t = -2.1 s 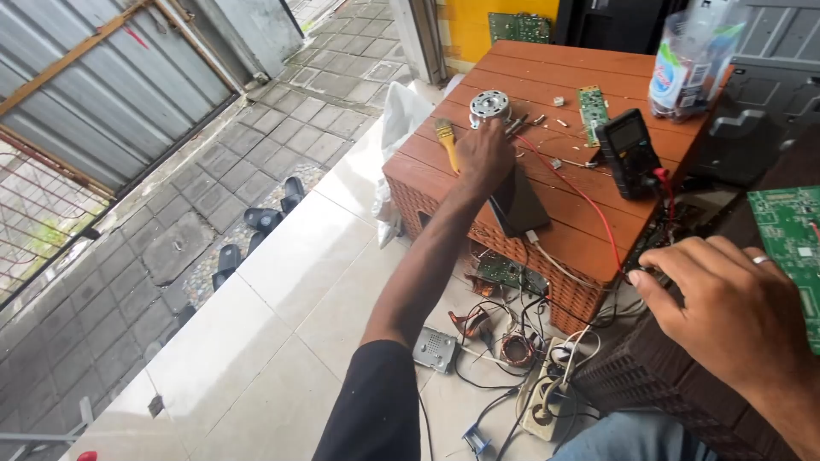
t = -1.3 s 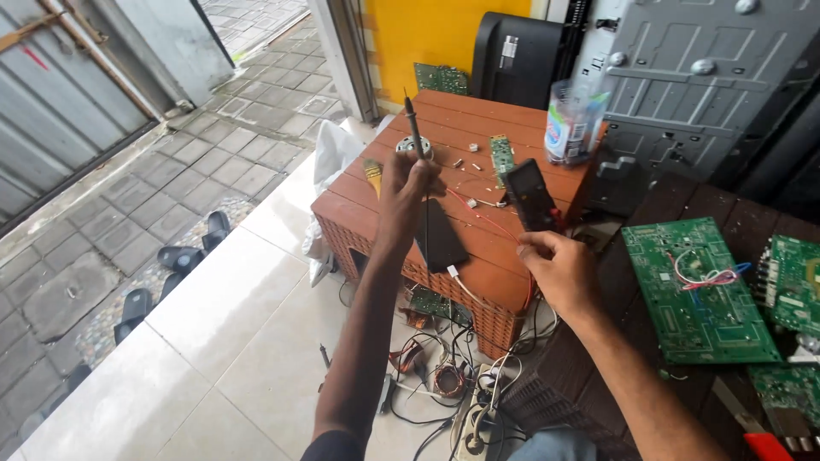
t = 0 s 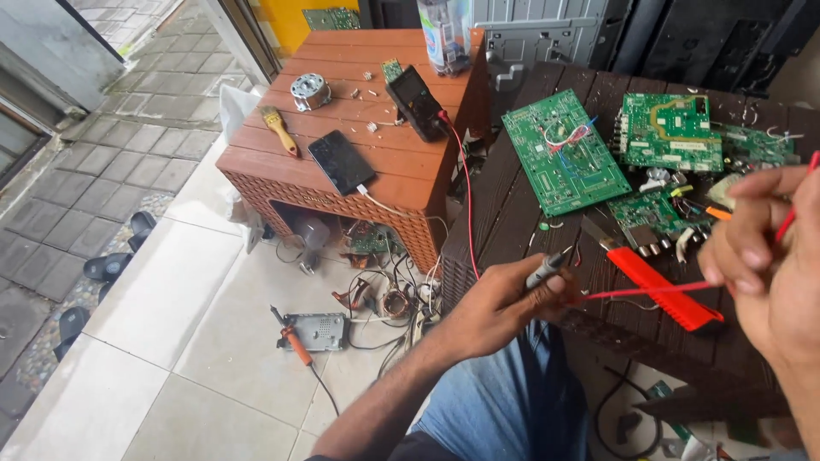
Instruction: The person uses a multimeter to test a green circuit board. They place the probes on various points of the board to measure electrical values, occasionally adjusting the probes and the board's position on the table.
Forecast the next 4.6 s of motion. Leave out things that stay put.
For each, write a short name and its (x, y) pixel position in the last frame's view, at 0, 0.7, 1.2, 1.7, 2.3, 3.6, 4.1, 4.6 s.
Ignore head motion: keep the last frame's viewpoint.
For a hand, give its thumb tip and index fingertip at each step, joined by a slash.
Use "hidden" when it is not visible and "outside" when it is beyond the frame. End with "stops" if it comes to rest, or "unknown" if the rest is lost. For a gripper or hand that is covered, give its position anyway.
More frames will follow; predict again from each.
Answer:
black multimeter probe: (546, 269) (566, 230) (579, 244) (559, 233) (555, 206) (547, 144) (548, 163) (547, 164)
red multimeter probe: (794, 209) (616, 268) (631, 278) (631, 284) (686, 253) (627, 142) stops
left hand: (561, 280)/(571, 294) (588, 242)/(578, 258) (601, 258)/(579, 270) (575, 244)/(559, 263) (553, 234)/(522, 168) (563, 144)/(557, 126) (569, 162)/(571, 148) (568, 160)/(574, 150)
right hand: (813, 176)/(741, 196) (623, 285)/(617, 276) (640, 291)/(635, 284) (656, 317)/(638, 299) (677, 301)/(651, 269) (632, 162)/(628, 160) (626, 166)/(620, 166) (622, 168)/(618, 167)

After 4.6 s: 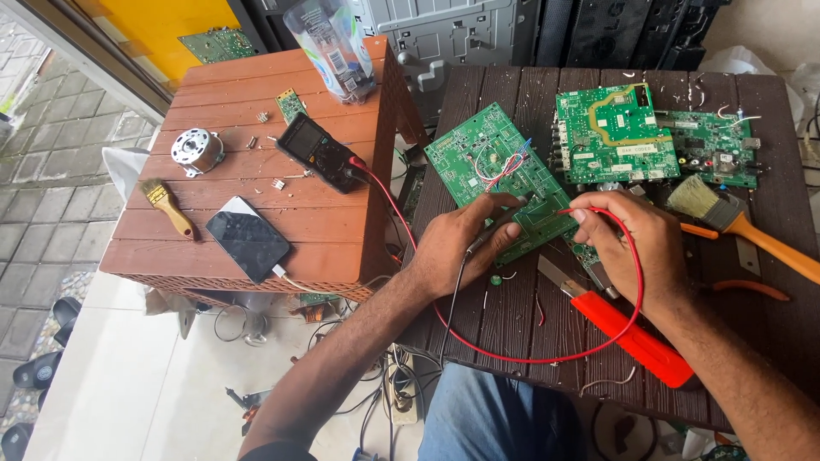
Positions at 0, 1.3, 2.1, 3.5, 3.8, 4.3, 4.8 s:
black digital multimeter: (320, 154) (320, 154) (320, 154) (323, 153) (322, 141) (495, 42) (525, 73)
black multimeter probe: (491, 232) (496, 226) (494, 228) (264, 155) (264, 142) (451, 3) (493, 27)
left hand: (515, 229)/(519, 205) (506, 232)/(513, 210) (505, 231)/(513, 211) (266, 126)/(293, 128) (278, 105)/(286, 102) outside outside/(534, 17)

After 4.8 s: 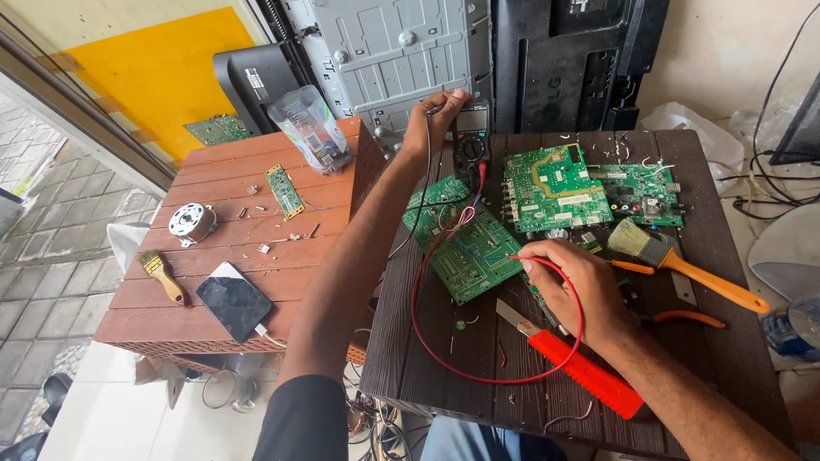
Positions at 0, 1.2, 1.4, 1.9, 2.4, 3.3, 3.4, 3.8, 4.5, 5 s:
black digital multimeter: (471, 141) (394, 132) (420, 158) (447, 178) stops
large green circuit board with wires: (464, 238) (495, 252) (557, 255) (581, 257) (561, 262) (548, 259) stops
black multimeter probe: (437, 109) (341, 104) (374, 124) (409, 148) (349, 139) (470, 257) (468, 250) (485, 271) (515, 284) (514, 283)
red multimeter probe: (527, 259) (555, 225) (625, 232) (658, 242) (620, 230) (614, 245) (619, 243) (627, 246) (635, 253) (626, 252)
left hand: (462, 87)/(469, 99) (369, 79)/(387, 93) (401, 107)/(419, 116) (437, 134)/(443, 147) (353, 163)/(377, 148) (495, 255)/(502, 241) (491, 249)/(502, 239) (526, 271)/(536, 253) (554, 285)/(560, 261) (553, 286)/(559, 263)
right hand: (525, 262)/(518, 255) (528, 239)/(529, 240) (602, 248)/(604, 250) (635, 255)/(629, 249) (600, 250)/(601, 236) (620, 265)/(626, 253) (628, 258)/(634, 247) (641, 244)/(646, 242) (659, 242)/(643, 247) (650, 241)/(637, 245)

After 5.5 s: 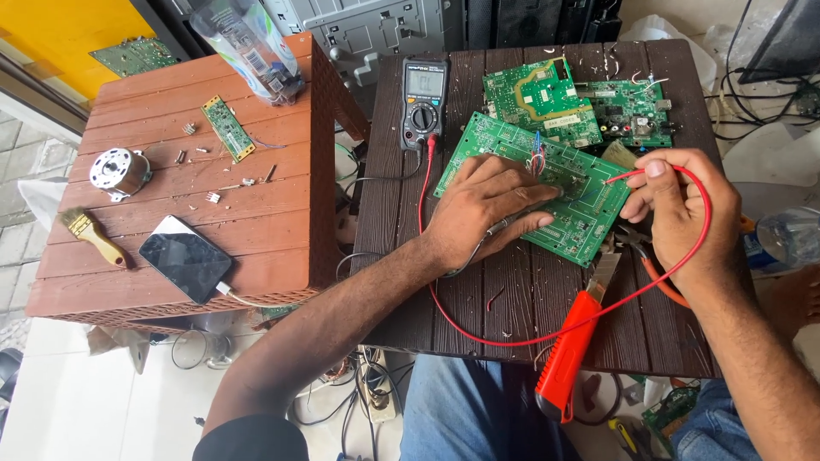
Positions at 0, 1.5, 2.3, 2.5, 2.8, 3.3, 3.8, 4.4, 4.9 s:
black multimeter probe: (510, 220) (508, 222) (515, 219) (513, 219) (514, 220) (514, 220) (515, 219) (441, 174) (434, 176)
red multimeter probe: (628, 174) (624, 176) (626, 178) (623, 177) (623, 179) (623, 178) (623, 179) (627, 171) (597, 166)
left hand: (551, 220)/(558, 192) (550, 221)/(557, 192) (547, 223)/(555, 192) (546, 225)/(552, 193) (546, 225)/(553, 193) (545, 225)/(552, 194) (545, 224)/(551, 192) (472, 164)/(483, 159) (464, 161)/(471, 165)
right hand: (658, 159)/(642, 166) (642, 174)/(638, 172) (642, 172)/(641, 169) (642, 171)/(640, 170) (642, 172)/(641, 169) (642, 170)/(640, 169) (643, 170)/(641, 169) (644, 166)/(643, 163) (604, 174)/(607, 166)

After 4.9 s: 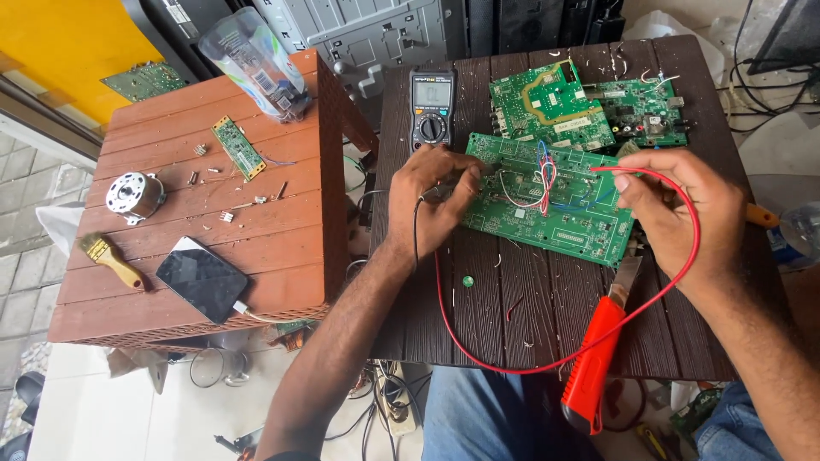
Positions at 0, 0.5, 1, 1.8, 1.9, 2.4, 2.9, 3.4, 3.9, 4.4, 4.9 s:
black multimeter probe: (447, 187) (453, 185) (454, 186) (455, 186) (455, 186) (458, 183) (440, 204) (440, 209) stops
red multimeter probe: (612, 169) (623, 167) (637, 171) (584, 176) (577, 179) (578, 181) (570, 180) stops
left hand: (477, 170)/(483, 174) (479, 168)/(487, 176) (480, 169)/(487, 176) (481, 173)/(484, 179) (479, 171)/(484, 178) (487, 168)/(493, 170) (468, 188)/(474, 193) (464, 200)/(471, 205) stops
right hand: (620, 177)/(623, 169) (633, 169)/(634, 166) (649, 169)/(646, 166) (590, 174)/(589, 175) (579, 175)/(579, 177) (583, 179)/(575, 168) (576, 179)/(574, 176) (575, 182)/(573, 180) stops

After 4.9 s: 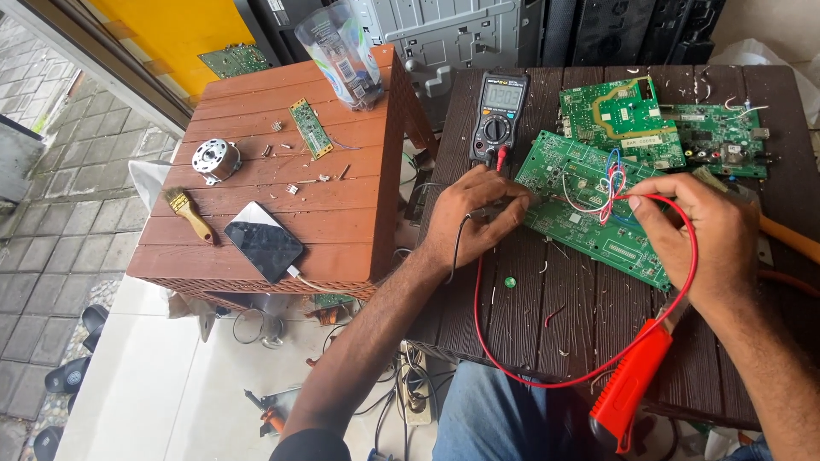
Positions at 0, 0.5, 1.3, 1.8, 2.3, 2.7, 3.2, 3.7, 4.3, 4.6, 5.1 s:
red multimeter probe: (628, 196) (628, 197) (629, 197) (627, 197) (626, 197) (628, 197) (628, 197) (628, 197) (627, 197) (627, 197) (644, 192)
right hand: (637, 199)/(632, 196) (637, 198)/(633, 196) (636, 199)/(633, 196) (637, 199)/(633, 196) (637, 199)/(632, 196) (637, 198)/(633, 196) (637, 197)/(633, 196) (636, 198)/(633, 196) (636, 198)/(632, 197) (635, 199)/(631, 197) (653, 193)/(651, 194)

